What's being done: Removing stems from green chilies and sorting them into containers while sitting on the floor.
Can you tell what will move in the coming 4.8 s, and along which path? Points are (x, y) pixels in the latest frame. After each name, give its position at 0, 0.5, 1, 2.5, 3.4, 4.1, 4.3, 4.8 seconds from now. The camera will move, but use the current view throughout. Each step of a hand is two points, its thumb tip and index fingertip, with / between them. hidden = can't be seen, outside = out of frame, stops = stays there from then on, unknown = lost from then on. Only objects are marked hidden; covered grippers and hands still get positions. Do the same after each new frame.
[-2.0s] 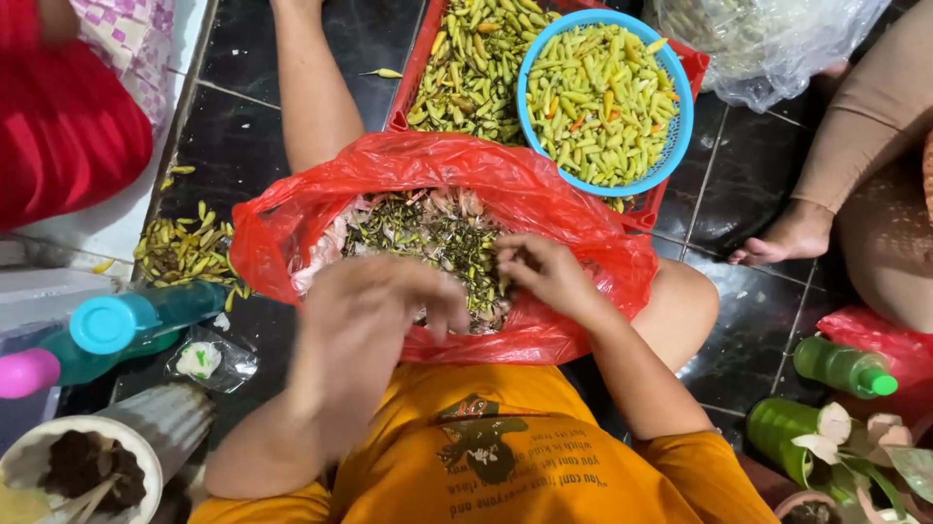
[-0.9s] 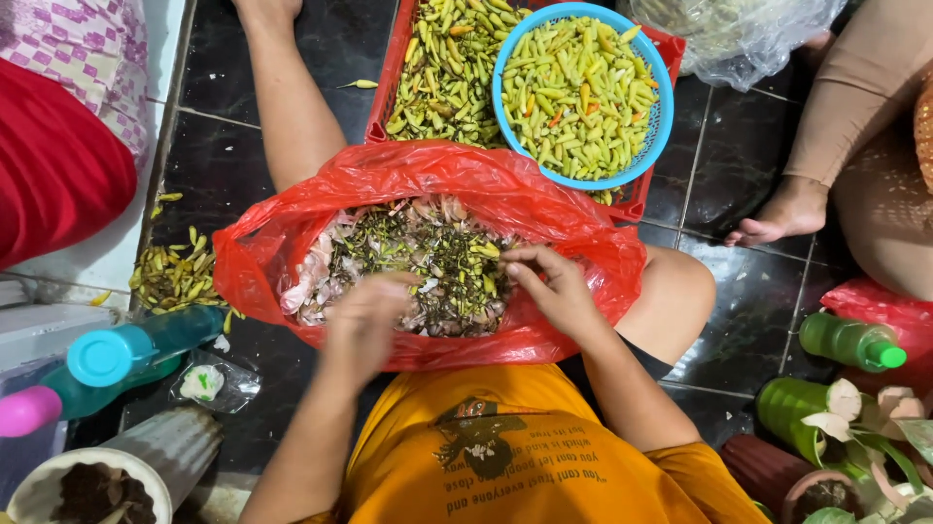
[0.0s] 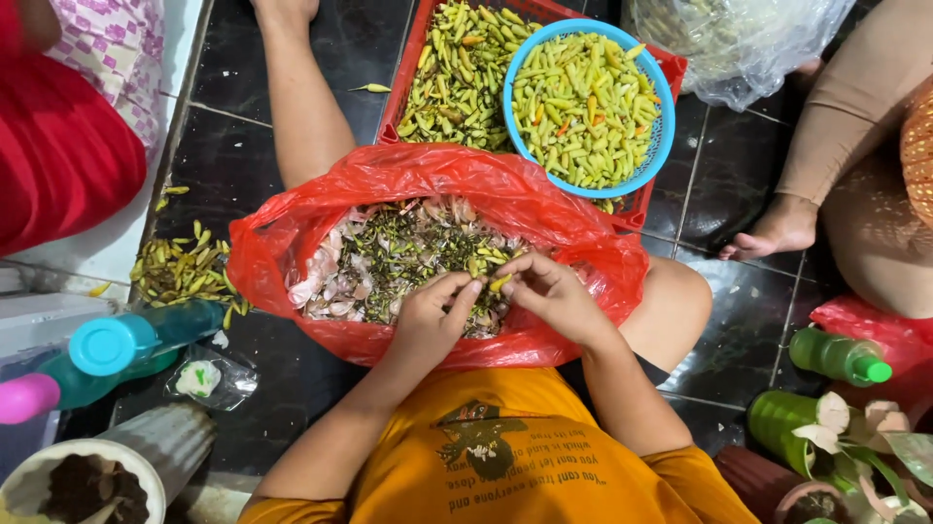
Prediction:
left hand: (479, 285)/(483, 288) (487, 292)/(490, 291) (484, 295)/(493, 290) (455, 287)/(470, 284) (419, 292)/(393, 293) (468, 294)/(455, 254) (464, 308)/(429, 248) (466, 312)/(434, 252)
right hand: (505, 293)/(501, 277) (508, 296)/(506, 278) (505, 288)/(498, 283) (483, 285)/(479, 281) (494, 277)/(492, 267) (478, 303)/(480, 280) (478, 312)/(484, 276) (478, 308)/(469, 299)

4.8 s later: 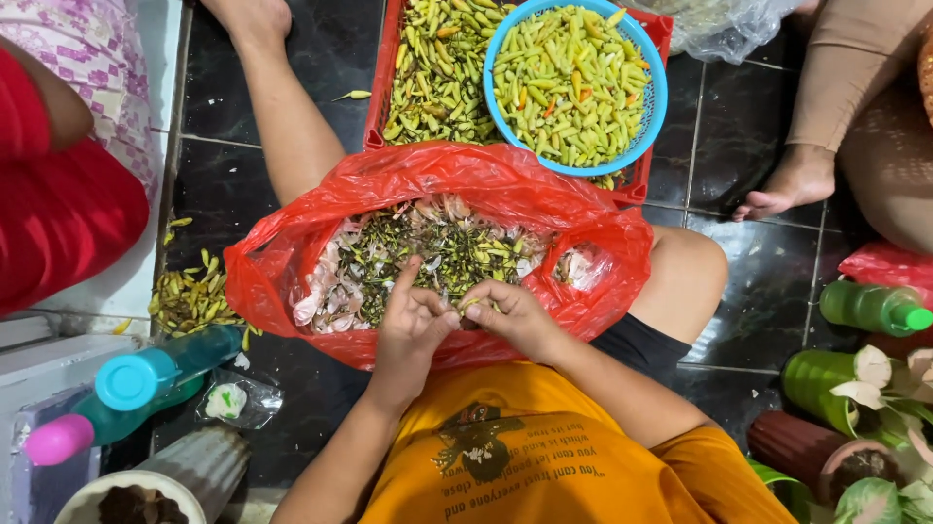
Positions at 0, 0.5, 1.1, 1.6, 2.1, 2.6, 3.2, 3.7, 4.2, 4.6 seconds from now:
white scrap of peel: hidden hidden hidden (501, 297) (490, 310) (486, 299) (480, 285) (458, 293) hidden hidden
handful of green chilies: hidden hidden hidden (513, 277) (502, 291) (543, 249) (514, 278) (484, 308) (531, 272) (534, 276)
left hand: (455, 316)/(417, 260) (461, 311)/(439, 260) (510, 267)/(500, 253) (496, 290)/(499, 289) (484, 297)/(492, 305) (385, 285)/(385, 269) (466, 286)/(460, 270) (467, 297)/(470, 299) (380, 284)/(391, 275) (403, 283)/(388, 282)
right hand: (466, 311)/(457, 303) (475, 300)/(467, 293) (568, 248)/(564, 253) (524, 259)/(522, 263) (501, 266)/(498, 277) (535, 224)/(528, 225) (489, 286)/(482, 276) (490, 310)/(481, 307) (534, 242)/(518, 258) (482, 252)/(482, 243)

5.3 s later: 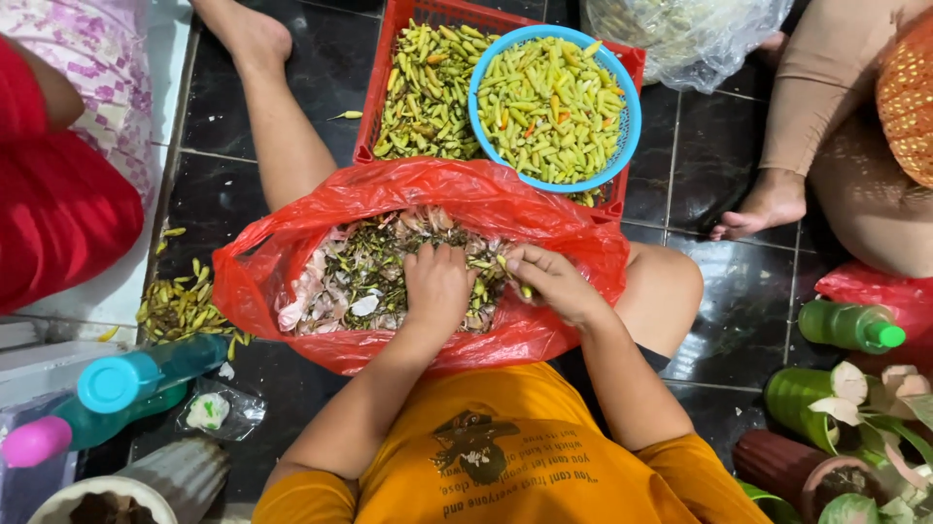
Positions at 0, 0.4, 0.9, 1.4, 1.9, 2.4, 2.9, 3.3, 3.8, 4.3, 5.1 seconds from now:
handful of green chilies: (525, 290) (514, 294) (504, 290) (531, 273) (511, 272) (492, 271) (524, 267) (544, 267) (526, 270) (514, 298) (572, 274)
left hand: (477, 276)/(459, 262) (481, 280)/(488, 266) (478, 286)/(477, 292) (453, 290)/(460, 281) (476, 306)/(462, 294) (453, 291)/(467, 294) (469, 289)/(475, 281) (476, 269)/(475, 257) (488, 295)/(479, 287) (490, 302)/(486, 309) (494, 305)/(489, 290)
right hand: (513, 263)/(505, 269) (500, 280)/(492, 278) (504, 267)/(497, 278) (529, 243)/(519, 252) (470, 270)/(472, 263) (482, 285)/(471, 268) (521, 243)/(508, 250) (549, 236)/(528, 244) (504, 279)/(501, 269) (510, 280)/(500, 281) (572, 247)/(568, 249)

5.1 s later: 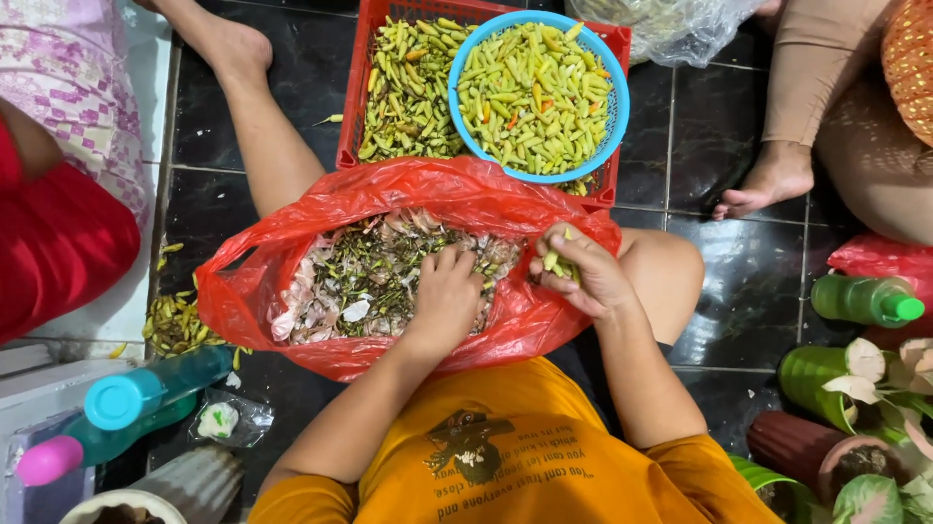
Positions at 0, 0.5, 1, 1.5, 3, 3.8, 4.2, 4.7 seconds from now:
handful of green chilies: (558, 265) (515, 279) (503, 297) (487, 297) hidden hidden hidden hidden
pale yellow-green chili: hidden hidden hidden hidden hidden (442, 267) (437, 240) (456, 248)
left hand: (484, 301)/(477, 286) (483, 294)/(478, 301) (467, 280)/(468, 289) (444, 263)/(440, 273) (456, 298)/(461, 281) (452, 282)/(451, 280) (446, 273)/(454, 267) (466, 275)/(458, 263)
right hand: (556, 237)/(552, 240) (493, 288)/(486, 278) (493, 278)/(485, 274) (467, 309)/(460, 303) (492, 264)/(488, 264) (496, 270)/(492, 249) (497, 268)/(490, 256) (507, 265)/(499, 257)

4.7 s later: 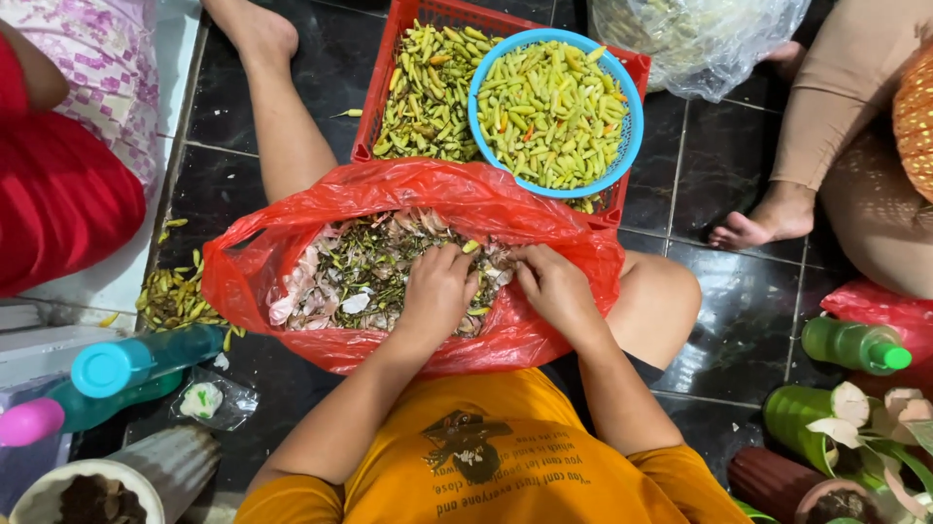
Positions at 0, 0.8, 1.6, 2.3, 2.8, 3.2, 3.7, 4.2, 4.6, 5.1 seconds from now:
pale yellow-green chili: (469, 247) (0, 283) hidden hidden hidden hidden hidden hidden hidden hidden
left hand: (476, 276)/(469, 263) (78, 308)/(33, 300) (455, 297)/(462, 295) (457, 285)/(464, 280) (462, 302)/(466, 290) (466, 307)/(474, 307) (471, 305)/(473, 295) (464, 302)/(466, 296) (467, 313)/(471, 305) (478, 315)/(472, 306)
right hand: (518, 269)/(511, 260) (507, 276)/(504, 262) (480, 296)/(481, 287) (494, 260)/(483, 252) (496, 271)/(488, 263) (496, 289)/(488, 283) (493, 289)/(488, 274) (483, 294)/(480, 291) (490, 290)/(490, 281) (485, 304)/(487, 301)

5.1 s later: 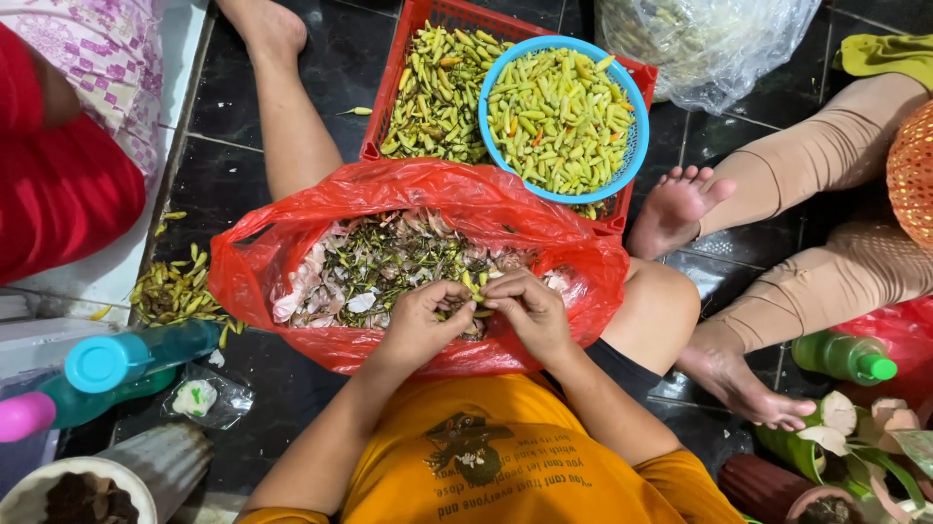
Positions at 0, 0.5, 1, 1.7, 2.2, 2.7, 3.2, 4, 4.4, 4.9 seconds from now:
small green chili: hidden hidden hidden hidden hidden (477, 288) (477, 295) (479, 320) (486, 305) hidden
left hand: (479, 311)/(473, 302) (465, 309)/(471, 306) (464, 303)/(469, 303) (433, 304)/(440, 305) (460, 302)/(455, 287) (469, 300)/(471, 281) (468, 300)/(471, 306) (471, 323)/(468, 336) (458, 323)/(459, 334) (417, 275)/(409, 281)
right hand: (486, 300)/(489, 297) (489, 303)/(491, 301) (485, 304)/(488, 304) (499, 266)/(499, 264) (484, 289)/(487, 278) (483, 302)/(484, 286) (488, 295)/(483, 297) (480, 304)/(477, 312) (491, 288)/(490, 298) (488, 273)/(489, 277)

